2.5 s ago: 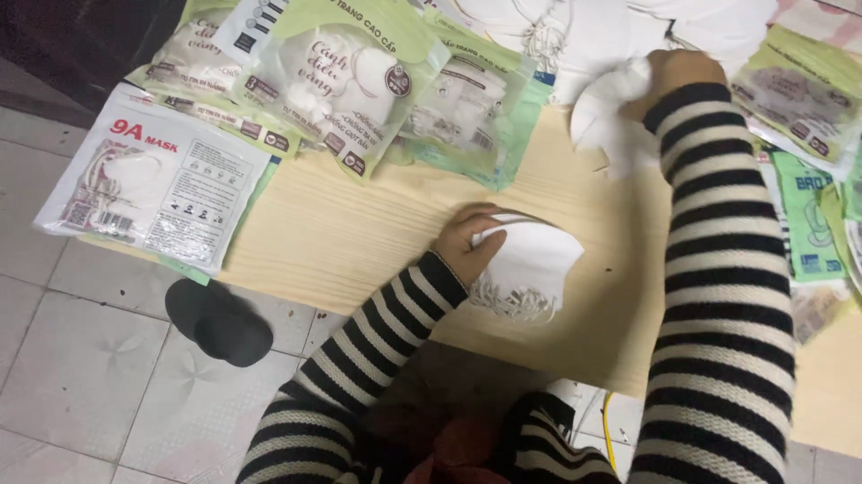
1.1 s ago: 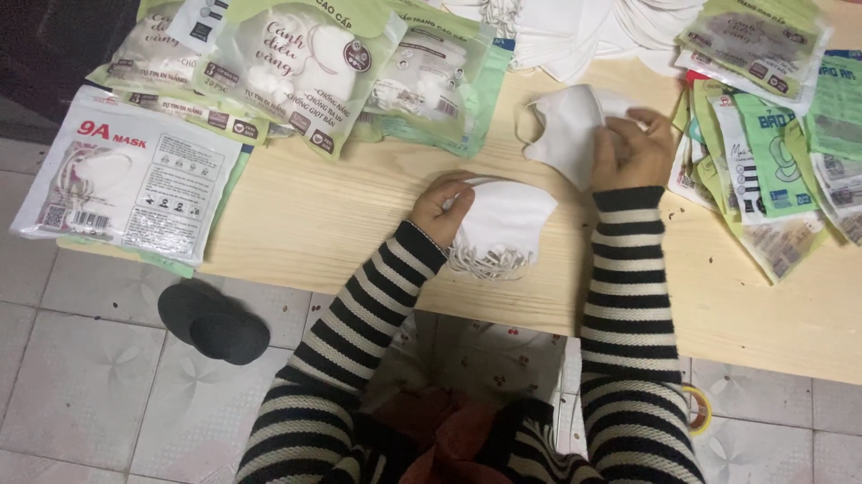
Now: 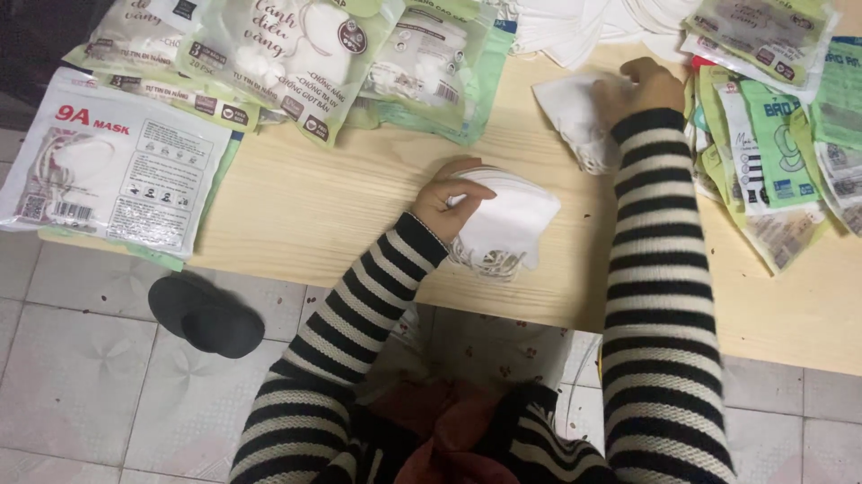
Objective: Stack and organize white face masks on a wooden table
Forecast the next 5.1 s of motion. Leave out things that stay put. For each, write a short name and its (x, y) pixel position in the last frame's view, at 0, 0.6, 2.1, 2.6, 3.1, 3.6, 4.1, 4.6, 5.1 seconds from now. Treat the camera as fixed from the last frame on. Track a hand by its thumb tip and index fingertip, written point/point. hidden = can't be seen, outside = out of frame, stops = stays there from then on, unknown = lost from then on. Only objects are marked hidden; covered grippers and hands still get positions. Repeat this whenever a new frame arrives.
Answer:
thick stack of white face masks: (504, 219) (504, 219) (506, 211) (496, 206) (495, 211) (497, 204) (498, 194) stops
small bunch of white face masks: (579, 117) (571, 132) (612, 123) (609, 117) (609, 117) (609, 117) (593, 143) (597, 143) (622, 132)
white face mask: hidden (579, 115) (520, 160) (493, 155) hidden hidden hidden hidden hidden
white face mask: hidden hidden (615, 115) (577, 121) (502, 150) (504, 148) (500, 152) (501, 164) (501, 165)
white face mask: hidden hidden hidden hidden hidden hidden hidden (585, 144) (623, 99)
left hand: (479, 194)/(491, 198) (477, 191)/(487, 187) (489, 135)/(502, 132) (463, 130)/(472, 121) (456, 127)/(468, 121) (458, 120)/(474, 114) (453, 116)/(471, 115) (461, 124)/(476, 125) (463, 135)/(481, 134)
right hand: (597, 79)/(624, 72) (600, 110)/(627, 87) (651, 103)/(659, 77) (623, 116)/(636, 96) (541, 133)/(551, 114) (611, 117)/(623, 99) (615, 124)/(618, 118) (626, 116)/(629, 112) (669, 100)/(681, 109)

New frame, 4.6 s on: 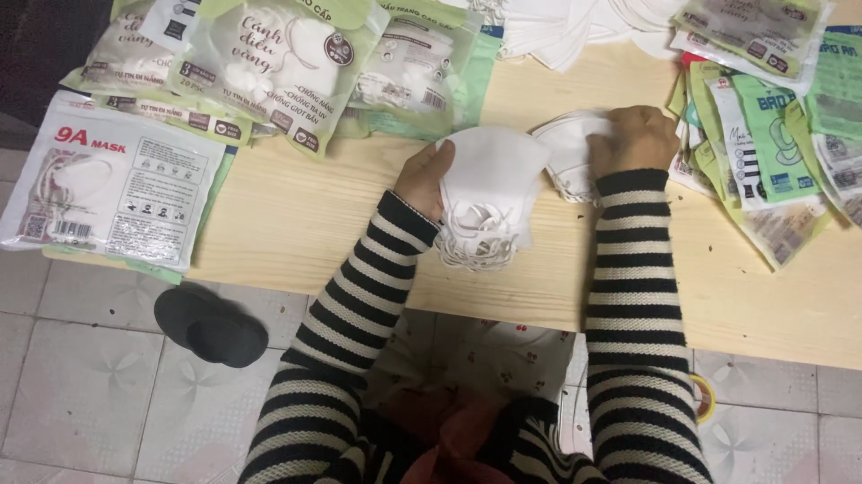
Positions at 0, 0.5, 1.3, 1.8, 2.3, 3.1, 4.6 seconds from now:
white face mask: (576, 148) (610, 102) (499, 175) (495, 169) (492, 171) hidden hidden
white face mask: hidden hidden hidden (582, 142) (610, 115) (495, 174) (492, 171)
right hand: (617, 118)/(619, 114) (656, 102)/(669, 110) (553, 127)/(560, 125) (568, 152)/(615, 106) (640, 110)/(653, 114) (518, 150)/(530, 149) (579, 155)/(606, 114)

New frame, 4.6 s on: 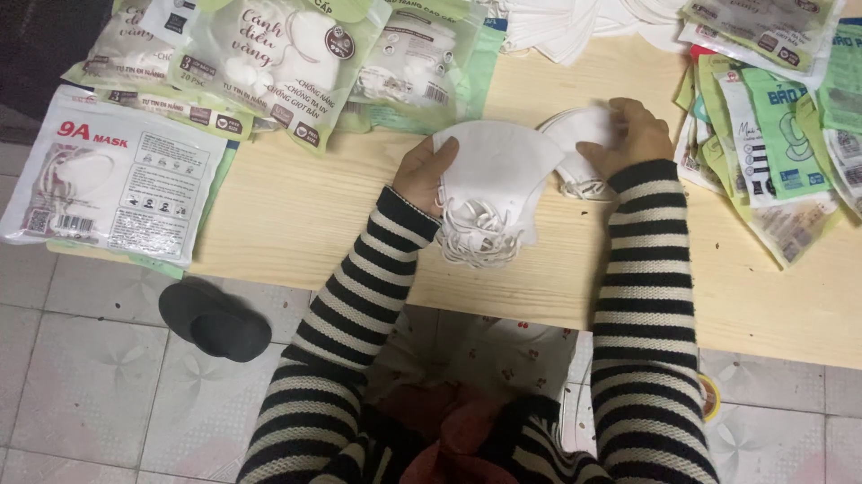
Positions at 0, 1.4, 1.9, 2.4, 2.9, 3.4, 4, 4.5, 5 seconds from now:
thick stack of white face masks: (492, 196) (489, 216) (486, 208) (493, 198) (492, 196) (492, 192) (493, 197) (497, 195) (502, 193)
white face mask: (583, 140) (498, 143) (483, 154) (500, 178) (496, 175) (495, 171) hidden hidden hidden
white face mask: hidden hidden hidden hidden (590, 136) (627, 118) (498, 164) (503, 171) (508, 173)
left hand: (456, 135)/(465, 135) (442, 132)/(450, 110) (445, 134)/(446, 112) (470, 153)/(484, 143) (467, 151)/(477, 138) (464, 148)/(471, 135) (456, 139)/(462, 121) (467, 151)/(467, 129) (469, 163)/(488, 144)
right hand: (585, 150)/(613, 108) (498, 145)/(521, 131) (587, 108)/(594, 93) (577, 145)/(627, 93) (630, 127)/(635, 115) (643, 103)/(658, 99) (524, 138)/(543, 139) (593, 145)/(633, 99) (604, 137)/(622, 117)

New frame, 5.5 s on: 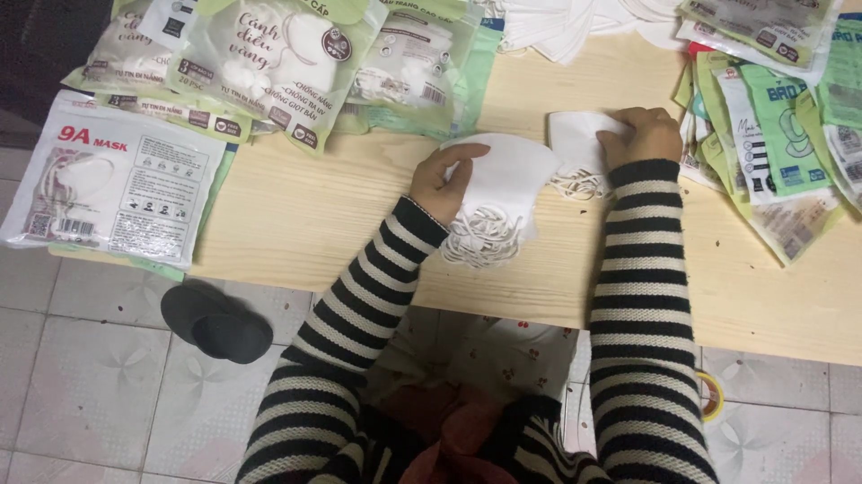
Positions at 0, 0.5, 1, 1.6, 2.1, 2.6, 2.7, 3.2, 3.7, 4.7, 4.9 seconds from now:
white face mask: (585, 140) (618, 106) (498, 177) (503, 175) (501, 174) hidden hidden hidden hidden hidden hidden
white face mask: hidden hidden hidden (585, 142) (602, 117) (505, 180) (505, 179) (511, 178) (515, 177) hidden hidden
white face mask: hidden hidden hidden hidden hidden hidden hidden (569, 130) (568, 130) (508, 174) (507, 175)
left hand: (466, 162)/(485, 150) (474, 155)/(485, 151) (477, 150)/(485, 157) (471, 146)/(482, 149) (464, 148)/(481, 147) (475, 147)/(486, 165) (482, 153)/(490, 160) (480, 161)/(483, 147) (486, 168)/(484, 157) (470, 153)/(483, 134) (469, 151)/(479, 137)
right hand: (605, 133)/(617, 117) (658, 93)/(674, 97) (522, 147)/(524, 138) (585, 151)/(625, 104) (633, 107)/(645, 108) (512, 163)/(524, 152) (509, 164)/(521, 152) (588, 159)/(620, 113) (594, 145)/(606, 131) (531, 161)/(538, 155) (594, 130)/(611, 120)

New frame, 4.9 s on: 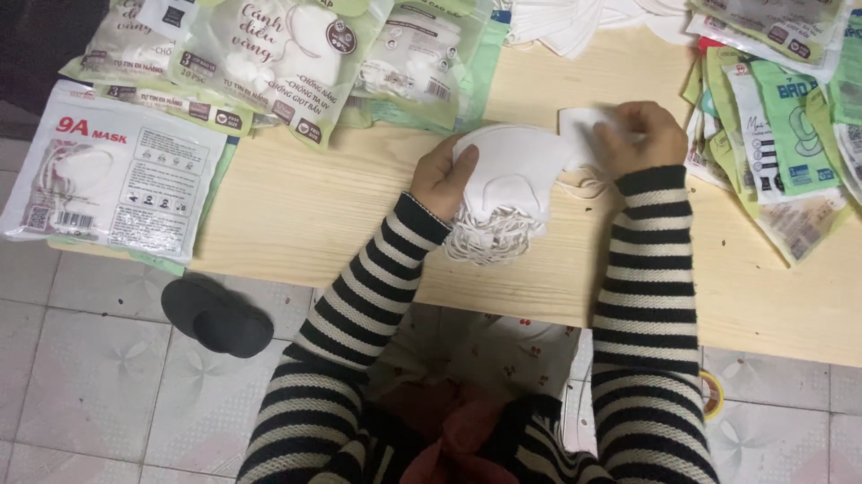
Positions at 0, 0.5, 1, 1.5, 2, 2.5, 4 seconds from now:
thick stack of white face masks: (504, 191) (505, 189) (505, 190) (490, 199) (500, 193) (498, 195) (523, 172)
small bunch of white face masks: (587, 140) (597, 141) (623, 110) (544, 172) hidden hidden hidden
white face mask: hidden (594, 138) (624, 106) (546, 166) (512, 176) (615, 118) (437, 117)
left hand: (473, 144)/(483, 130) (472, 144)/(484, 132) (475, 147)/(486, 139) (467, 143)/(482, 133) (476, 142)/(486, 132) (455, 134)/(471, 126) (407, 120)/(430, 91)
right hand: (600, 124)/(617, 115) (584, 149)/(617, 120) (637, 105)/(656, 87) (561, 137)/(561, 129) (518, 154)/(532, 154) (649, 96)/(653, 114) (506, 209)/(489, 166)

